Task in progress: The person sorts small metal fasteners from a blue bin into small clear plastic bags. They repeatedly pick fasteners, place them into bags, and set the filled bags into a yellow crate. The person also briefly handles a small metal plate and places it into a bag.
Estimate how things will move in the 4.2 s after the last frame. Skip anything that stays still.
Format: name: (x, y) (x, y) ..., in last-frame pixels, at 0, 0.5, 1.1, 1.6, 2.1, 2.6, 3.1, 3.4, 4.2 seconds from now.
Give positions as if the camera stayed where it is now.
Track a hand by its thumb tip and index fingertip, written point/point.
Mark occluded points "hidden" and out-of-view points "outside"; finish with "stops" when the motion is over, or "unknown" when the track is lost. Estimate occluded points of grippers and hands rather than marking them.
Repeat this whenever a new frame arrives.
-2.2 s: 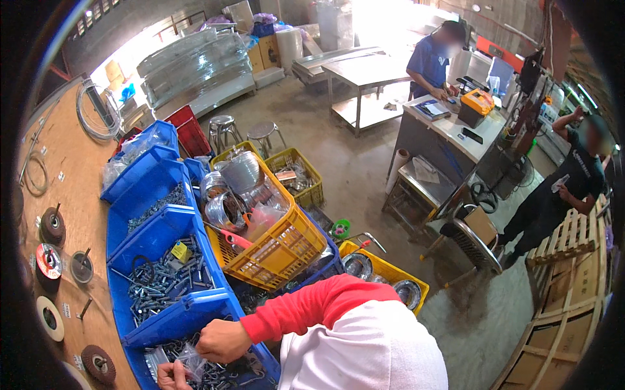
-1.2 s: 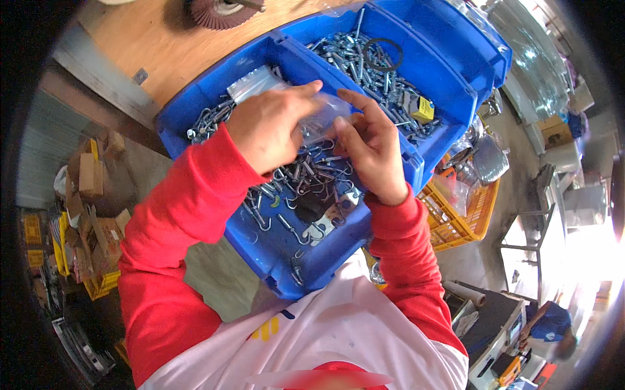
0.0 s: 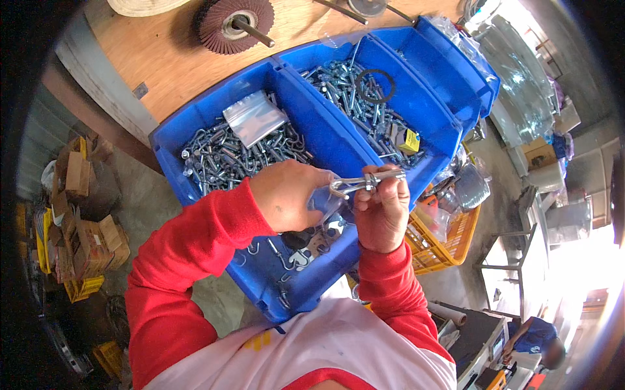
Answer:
small clear plastic bag: (327, 200) (319, 211) (328, 219) (335, 207) (334, 210) (328, 197) (337, 208) (341, 206) (310, 195)
bunch of metal hook bolts: (367, 181) (345, 205) hidden hidden hidden hidden hidden hidden hidden
left hand: (317, 213)/(332, 186) (324, 231)/(337, 197) (328, 242)/(337, 194) (334, 229)/(332, 199) (324, 228)/(327, 198) (315, 206)/(322, 179) (333, 226)/(335, 197) (342, 227)/(337, 202) (324, 212)/(325, 180)
right hand: (395, 182)/(379, 172) (336, 215)/(339, 200) (354, 223)/(354, 212) (366, 142)/(368, 140) (345, 153)/(346, 153) (357, 114)/(355, 119) (451, 169)/(433, 159) (446, 177)/(425, 168) (316, 201)/(326, 198)

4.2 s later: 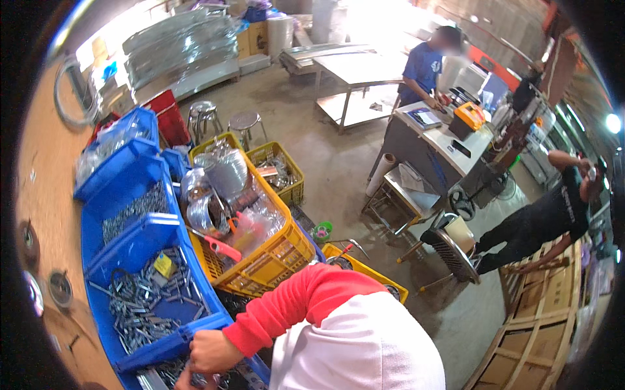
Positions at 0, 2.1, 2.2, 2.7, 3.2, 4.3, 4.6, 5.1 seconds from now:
left hand: (213, 373)/(192, 362) (188, 375)/(183, 368) (188, 374)/(182, 367) (188, 373)/(181, 366) (188, 373)/(182, 366) (186, 372)/(180, 365) (184, 371)/(178, 364) (194, 328)/(190, 317)
right hand: (209, 370)/(207, 362) (151, 230)/(153, 229) (150, 229)/(153, 227) (152, 229)/(153, 228) (147, 224)/(150, 221) (134, 202)/(140, 212) (133, 200)/(140, 212) (217, 184)/(216, 203)

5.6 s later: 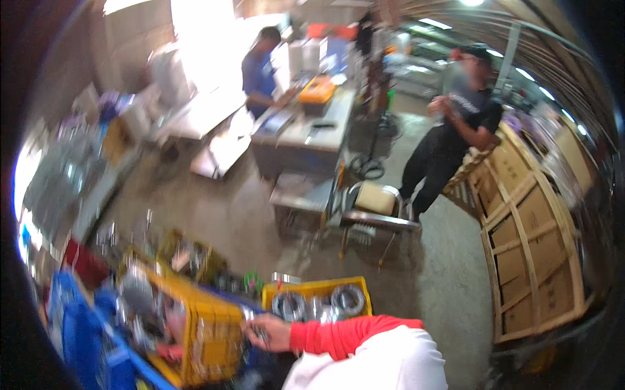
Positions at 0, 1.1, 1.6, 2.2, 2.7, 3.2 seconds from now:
right hand: (248, 316)/(242, 328) (157, 376)/outside outside outside outside outside

